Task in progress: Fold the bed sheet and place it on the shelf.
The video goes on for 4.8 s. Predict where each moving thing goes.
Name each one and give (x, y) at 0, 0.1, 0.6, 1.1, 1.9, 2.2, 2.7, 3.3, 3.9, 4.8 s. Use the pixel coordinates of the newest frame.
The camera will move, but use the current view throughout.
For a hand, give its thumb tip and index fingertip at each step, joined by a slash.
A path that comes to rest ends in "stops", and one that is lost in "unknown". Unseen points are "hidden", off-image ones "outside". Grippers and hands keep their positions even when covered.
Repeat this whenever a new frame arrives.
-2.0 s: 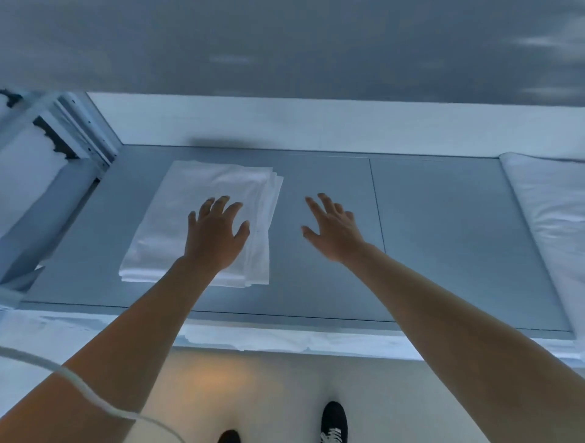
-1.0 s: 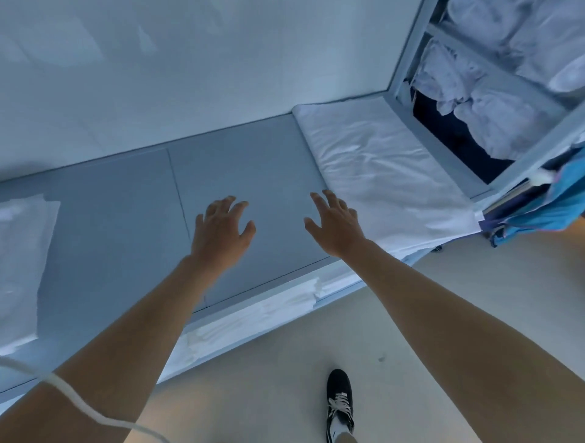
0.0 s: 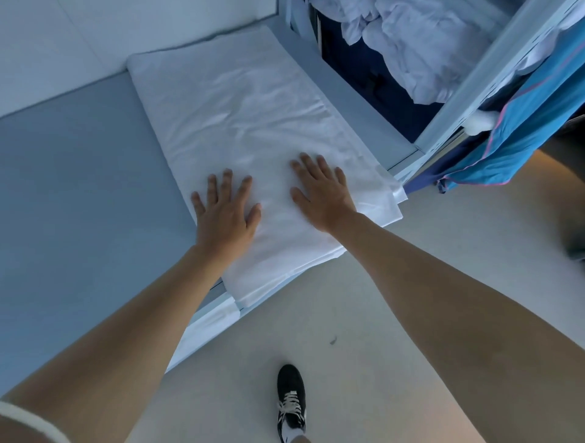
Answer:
white bed sheet: (256, 155) (255, 157) (220, 179) (118, 245) (71, 287) (75, 277) (78, 304) (74, 309) (83, 308) outside
left hand: (257, 207)/(246, 180) (257, 207)/(246, 180) (205, 241)/(195, 210) (55, 351)/(48, 310) outside outside outside (23, 439)/outside outside outside
right hand: (296, 188)/(297, 161) (295, 189)/(296, 162) (248, 219)/(250, 188) (112, 315)/(118, 274) (31, 320)/(24, 281) (50, 283)/(37, 255) (87, 339)/(67, 309) (83, 415)/(28, 341) (109, 392)/(36, 345) outside

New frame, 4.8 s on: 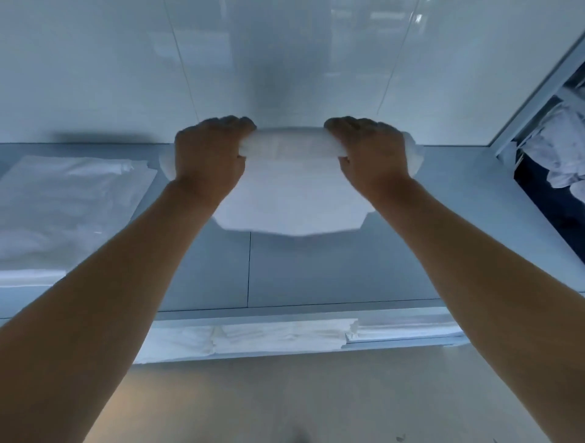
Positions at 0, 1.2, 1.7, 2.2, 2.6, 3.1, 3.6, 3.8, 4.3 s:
white bed sheet: (292, 178) (292, 251) (300, 255) (300, 261) (296, 256) (295, 259) (236, 264) (207, 268) (191, 266)
left hand: (235, 151)/(248, 135) (290, 282)/(287, 258) (269, 253)/(277, 235) (287, 266)/(279, 244) (263, 247)/(257, 228) (264, 255)/(246, 238) (202, 254)/(192, 234) (172, 258)/(165, 236) (157, 254)/(153, 228)
right hand: (348, 157)/(334, 131) (314, 236)/(316, 212) (337, 251)/(353, 234) (321, 259)/(319, 237) (319, 259)/(325, 236) (324, 253)/(341, 240) (272, 258)/(288, 244) (242, 269)/(261, 253) (239, 277)/(243, 250)

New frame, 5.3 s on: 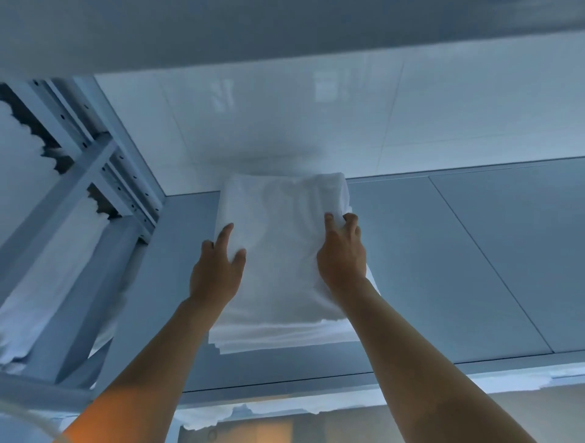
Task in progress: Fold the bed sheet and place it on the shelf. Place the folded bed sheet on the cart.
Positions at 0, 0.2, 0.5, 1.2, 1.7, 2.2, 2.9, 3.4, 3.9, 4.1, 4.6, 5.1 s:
white bed sheet: (283, 248) (289, 263) (287, 263) (319, 313) (320, 323) (341, 355) outside hidden hidden hidden hidden hidden
folded white bed sheet: (283, 338) (283, 338) (283, 338) (321, 330) (321, 335) (341, 367) outside hidden hidden hidden hidden hidden
left hand: (241, 249)/(228, 226) (252, 268)/(237, 248) (253, 269)/(231, 246) (279, 324)/(243, 295) (279, 297)/(270, 303) (305, 314)/(284, 304) outside unknown
right hand: (334, 247)/(328, 220) (332, 258)/(343, 241) (329, 256)/(343, 238) (367, 312)/(395, 286) (358, 289)/(373, 294) (378, 355)/(399, 331) unknown

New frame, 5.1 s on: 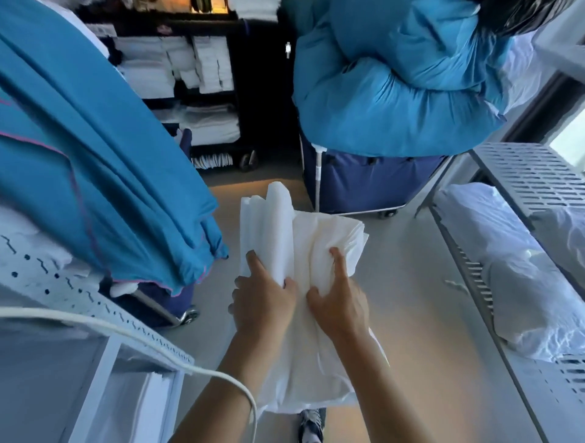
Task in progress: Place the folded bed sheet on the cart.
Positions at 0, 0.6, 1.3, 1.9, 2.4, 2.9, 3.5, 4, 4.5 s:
white bed sheet: (303, 306) (286, 203) (239, 128) (245, 98) (232, 89) (209, 91) (209, 115) (207, 125) (208, 124)
folded white bed sheet: (303, 312) (286, 206) (239, 130) (246, 99) (233, 90) (210, 91) (209, 116) (207, 126) (209, 125)
left hand: (285, 278)/(248, 254) (265, 187)/(245, 181) (222, 116)/(206, 113) (231, 89)/(217, 88) (219, 85)/(206, 87) (197, 88)/(183, 91) (200, 116)/(189, 115) (198, 127)/(188, 121) (198, 123)/(190, 120)
right hand: (317, 288)/(339, 246) (297, 181)/(303, 159) (248, 114)/(253, 97) (252, 90)/(256, 77) (236, 77)/(239, 70) (211, 85)/(216, 74) (214, 115)/(217, 104) (212, 124)/(216, 114) (214, 116)/(216, 106)

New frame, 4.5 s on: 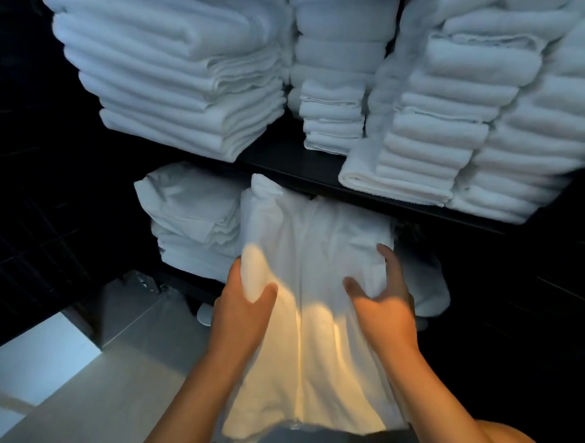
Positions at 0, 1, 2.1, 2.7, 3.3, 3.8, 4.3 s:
white bed sheet: (311, 306) (326, 271) (329, 245) (332, 245) (329, 237) (321, 239) (327, 242)
folded white bed sheet: (311, 312) (326, 279) (328, 258) (331, 258) (326, 251) (316, 253) (326, 258)
left hand: (272, 284)/(250, 256) (292, 220)/(267, 214) (293, 237)/(270, 218) (316, 293)/(311, 249) (277, 247)/(304, 220) (282, 264)/(295, 226) (229, 270)/(217, 229)
right hand: (349, 278)/(380, 246) (363, 245)/(400, 236) (357, 245)/(396, 225) (315, 291)/(316, 242) (347, 281)/(341, 234) (327, 284)/(325, 236) (243, 270)/(249, 228)

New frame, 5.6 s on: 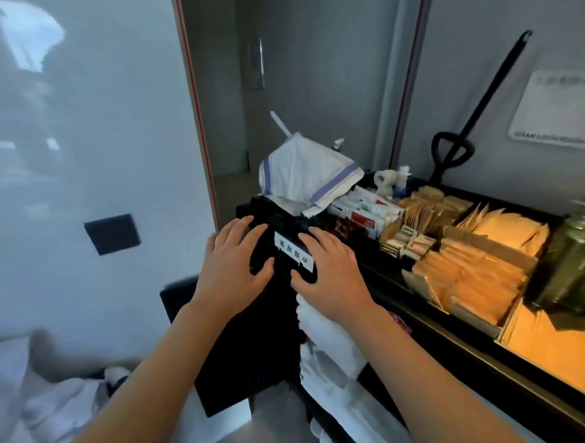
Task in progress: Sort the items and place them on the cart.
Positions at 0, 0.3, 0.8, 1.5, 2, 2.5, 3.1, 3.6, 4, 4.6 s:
left hand: (270, 258)/(262, 225) (272, 187)/(263, 148) (259, 137)/(244, 95) unknown
right hand: (293, 268)/(301, 232) (307, 193)/(316, 155) (307, 129)/(309, 86) unknown

